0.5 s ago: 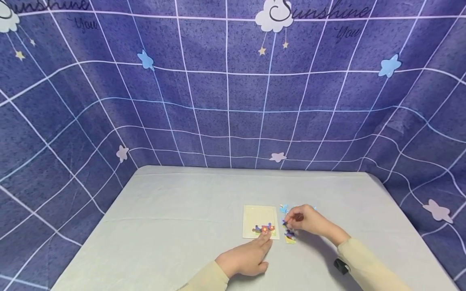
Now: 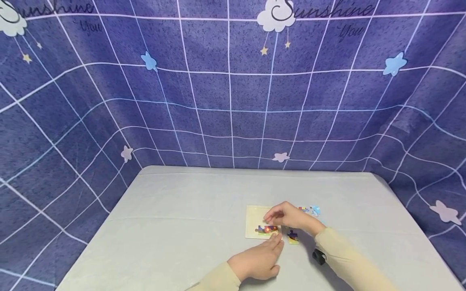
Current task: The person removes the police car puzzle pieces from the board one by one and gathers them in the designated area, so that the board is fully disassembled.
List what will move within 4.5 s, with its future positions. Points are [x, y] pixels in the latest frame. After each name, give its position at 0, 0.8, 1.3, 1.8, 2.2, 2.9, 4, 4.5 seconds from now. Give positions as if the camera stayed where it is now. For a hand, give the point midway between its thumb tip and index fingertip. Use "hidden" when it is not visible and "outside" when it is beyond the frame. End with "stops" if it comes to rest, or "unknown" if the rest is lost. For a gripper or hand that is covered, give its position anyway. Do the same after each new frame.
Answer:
gray, red and green puzzle piece: [261, 230] [262, 230] [262, 230] [262, 230] [272, 222] [308, 237] stops
right hand: [263, 222] [259, 227] [257, 227] [258, 227] [269, 219] [304, 234] [297, 229] [272, 224]

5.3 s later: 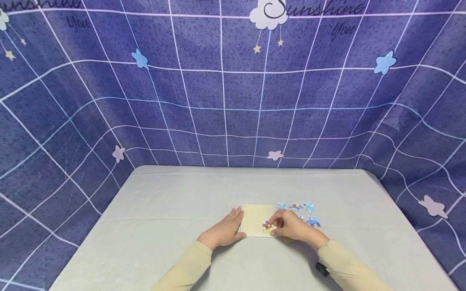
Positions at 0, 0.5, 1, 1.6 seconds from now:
red, blue and yellow puzzle piece: [268, 227] [268, 226] [267, 226] [287, 221]
right hand: [265, 229] [264, 227] [265, 225] [284, 218]

